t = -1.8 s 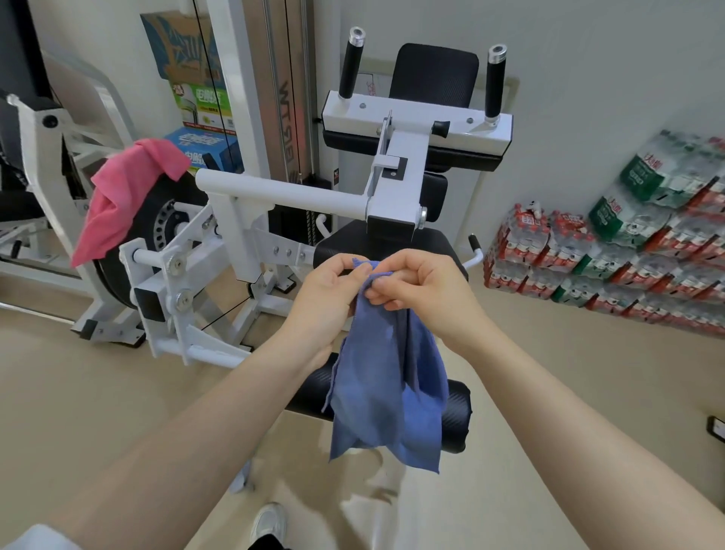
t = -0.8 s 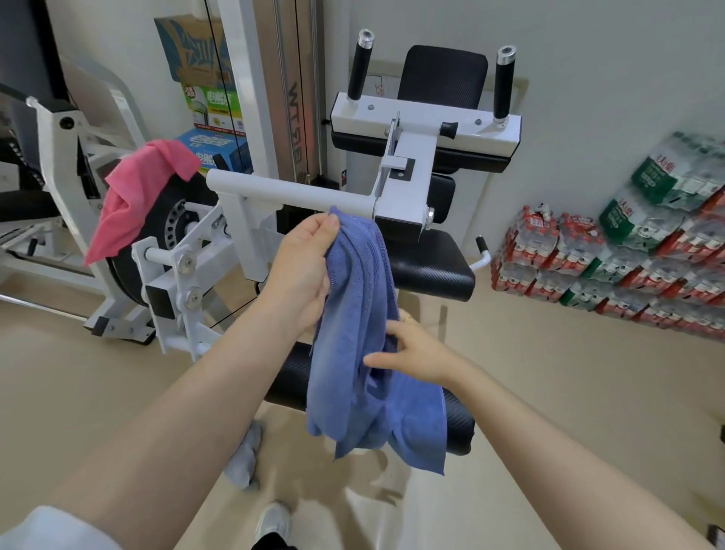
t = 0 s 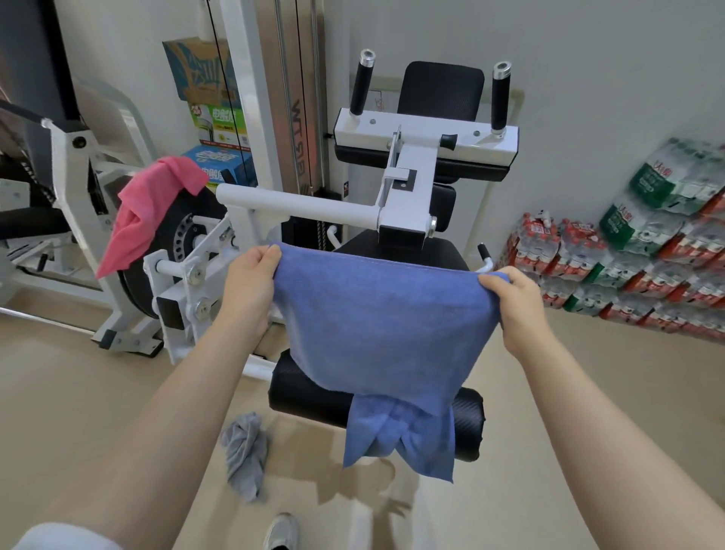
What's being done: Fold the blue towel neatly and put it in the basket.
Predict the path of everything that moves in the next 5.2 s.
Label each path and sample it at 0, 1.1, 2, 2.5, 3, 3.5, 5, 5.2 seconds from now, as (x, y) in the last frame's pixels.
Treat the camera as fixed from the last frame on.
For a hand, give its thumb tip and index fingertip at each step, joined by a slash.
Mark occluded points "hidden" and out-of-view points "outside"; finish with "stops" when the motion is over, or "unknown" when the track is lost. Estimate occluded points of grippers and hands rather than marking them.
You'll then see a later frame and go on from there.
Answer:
blue towel: (383, 323) (372, 355) (395, 354) (366, 337) (330, 337) (304, 315) (285, 418) (290, 371)
left hand: (275, 247)/(288, 256) (372, 263)/(383, 268) (393, 283)/(398, 280) (355, 261)/(360, 263) (305, 262)/(307, 263) (269, 265)/(272, 268) (271, 381)/(270, 386) (267, 335)/(269, 337)
right hand: (480, 279)/(492, 289) (382, 286)/(376, 275) (394, 265)/(419, 286) (397, 298)/(406, 283) (376, 304)/(398, 311) (349, 287)/(360, 276) (330, 391)/(331, 391) (328, 337)/(328, 338)

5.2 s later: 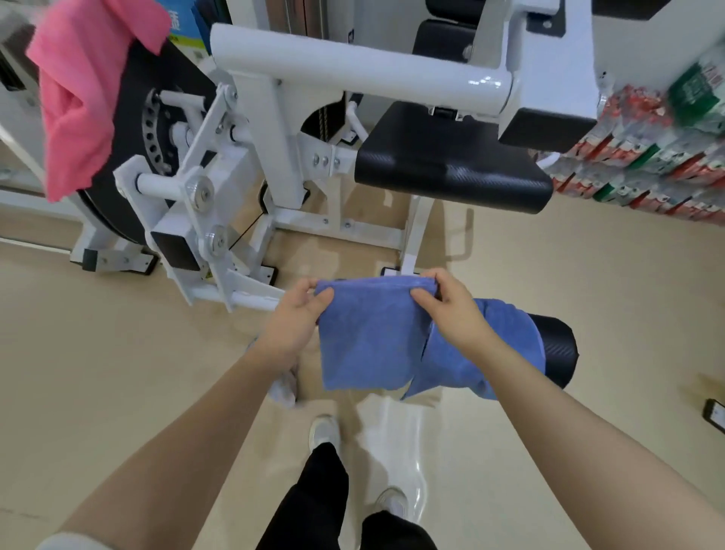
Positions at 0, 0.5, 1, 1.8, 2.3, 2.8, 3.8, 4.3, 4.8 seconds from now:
blue towel: (372, 335) (391, 224) (375, 314) (370, 294) (371, 297) (425, 297) outside hidden hidden
left hand: (330, 287)/(334, 291) (340, 210)/(347, 213) (340, 303)/(341, 308) (344, 277)/(336, 262) (342, 279)/(335, 256) (431, 281)/(433, 267) outside unknown
right hand: (415, 285)/(416, 288) (440, 214)/(443, 217) (416, 315)/(414, 321) (401, 258)/(404, 268) (395, 264)/(401, 282) (432, 272)/(425, 273) outside unknown

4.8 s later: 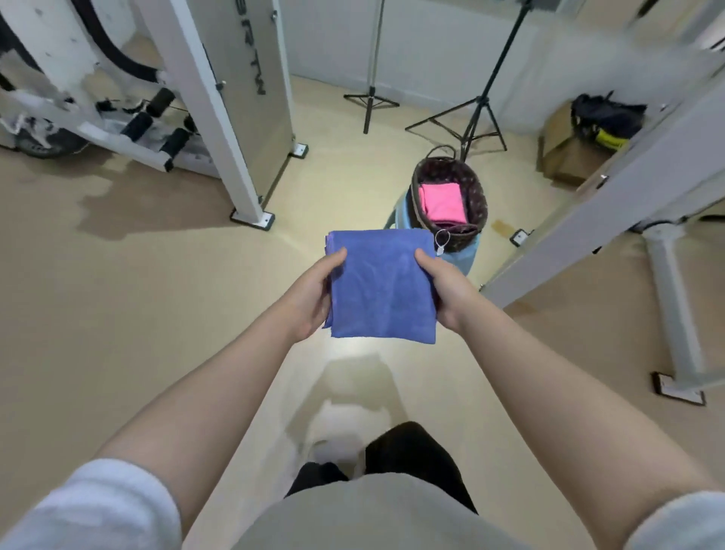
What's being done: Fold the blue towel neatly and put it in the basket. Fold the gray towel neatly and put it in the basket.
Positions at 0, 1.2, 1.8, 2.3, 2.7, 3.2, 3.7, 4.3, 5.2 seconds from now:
blue towel: (382, 285) (452, 191) (446, 198) (446, 195) (446, 195) (446, 195) hidden hidden hidden
left hand: (348, 247)/(367, 249) (448, 170)/(460, 171) (432, 217)/(444, 192) (452, 171)/(453, 175) (492, 180)/(493, 188) (516, 399)/(522, 412) outside unknown
right hand: (413, 249)/(399, 255) (459, 204)/(463, 210) (453, 215)/(450, 220) (494, 177)/(493, 173) (557, 207)/(557, 197) (507, 505)/(500, 495) outside unknown

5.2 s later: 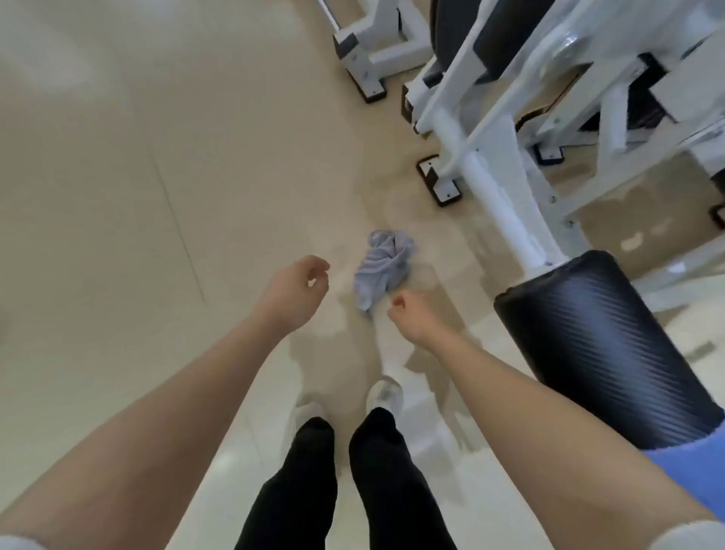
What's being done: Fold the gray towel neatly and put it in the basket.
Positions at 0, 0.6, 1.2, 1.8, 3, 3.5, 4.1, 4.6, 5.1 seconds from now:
gray towel: (383, 266) (380, 266) (297, 250) (209, 246) outside (650, 302) (643, 495) (411, 196) (409, 545)
left hand: (320, 274)/(326, 263) (322, 290)/(327, 286) (297, 244)/(296, 211) (249, 116)/(207, 118) outside unknown
right hand: (392, 307)/(401, 314) (383, 281)/(381, 277) (309, 223)/(303, 205) outside outside outside unknown

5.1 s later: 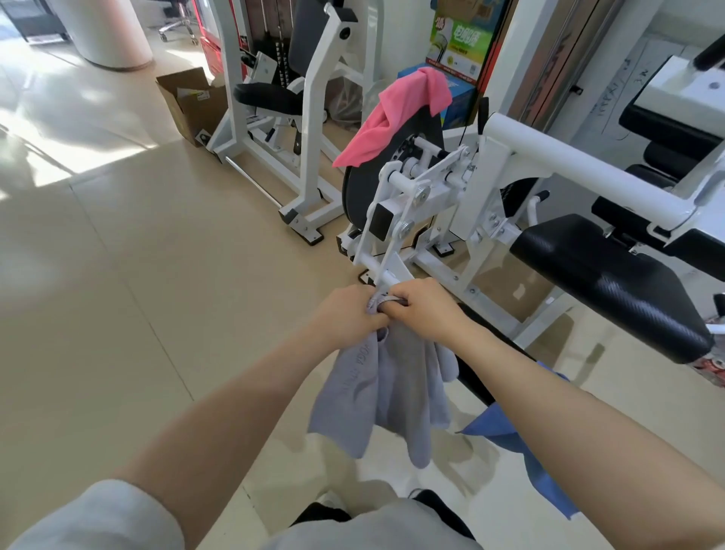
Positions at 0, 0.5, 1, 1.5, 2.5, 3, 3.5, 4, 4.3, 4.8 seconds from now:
gray towel: (385, 380) (409, 306) (497, 358) (513, 311) (521, 345) (569, 366) (568, 355) (557, 351) (545, 360) (530, 351)
left hand: (394, 317)/(378, 318) (392, 272)/(389, 261) (486, 300)/(476, 307) (493, 292)/(490, 289) (526, 282)/(533, 291) (550, 287)/(570, 291) (584, 289)/(605, 294) (573, 282)/(589, 287) (561, 277)/(567, 293) (539, 266)/(546, 281)
right hand: (381, 302)/(405, 316) (441, 311)/(466, 313) (502, 285)/(511, 300) (542, 285)/(561, 287) (537, 303)/(540, 309) (551, 291)/(559, 295) (572, 272)/(582, 285) (576, 289)/(568, 305) (558, 297)/(556, 317) (547, 323)/(560, 338)

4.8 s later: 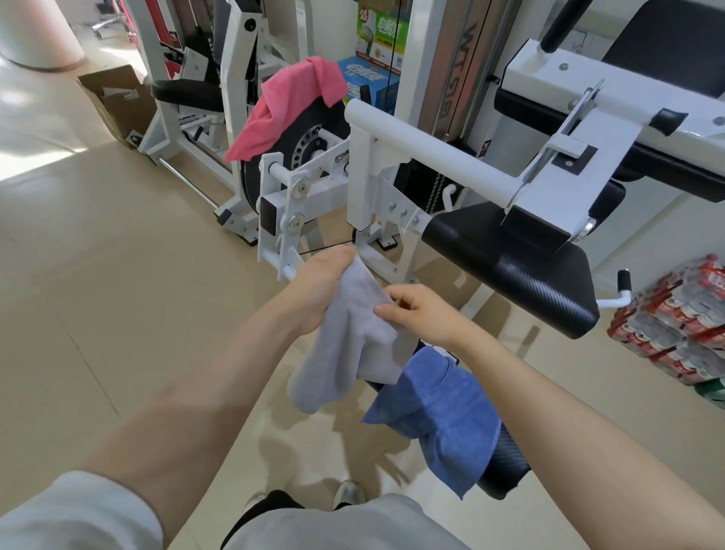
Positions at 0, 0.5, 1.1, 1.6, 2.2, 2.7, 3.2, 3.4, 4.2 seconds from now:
gray towel: (351, 337) (336, 338) (336, 350) (357, 320) (347, 360) (349, 333) (324, 335) (324, 320) (289, 323)
left hand: (356, 250)/(351, 265) (371, 261)/(366, 274) (380, 320)/(365, 305) (339, 247)/(347, 255) (373, 339)/(355, 324) (340, 300)/(325, 311) (316, 294)/(303, 299) (302, 287)/(300, 287) (246, 254)/(255, 271)
right hand: (376, 307)/(391, 321) (367, 303)/(384, 324) (366, 293)/(376, 308) (385, 313)/(409, 320) (394, 311)/(405, 316) (377, 312)/(377, 314) (358, 316)/(383, 316) (366, 290)/(378, 294) (350, 268)/(358, 255)

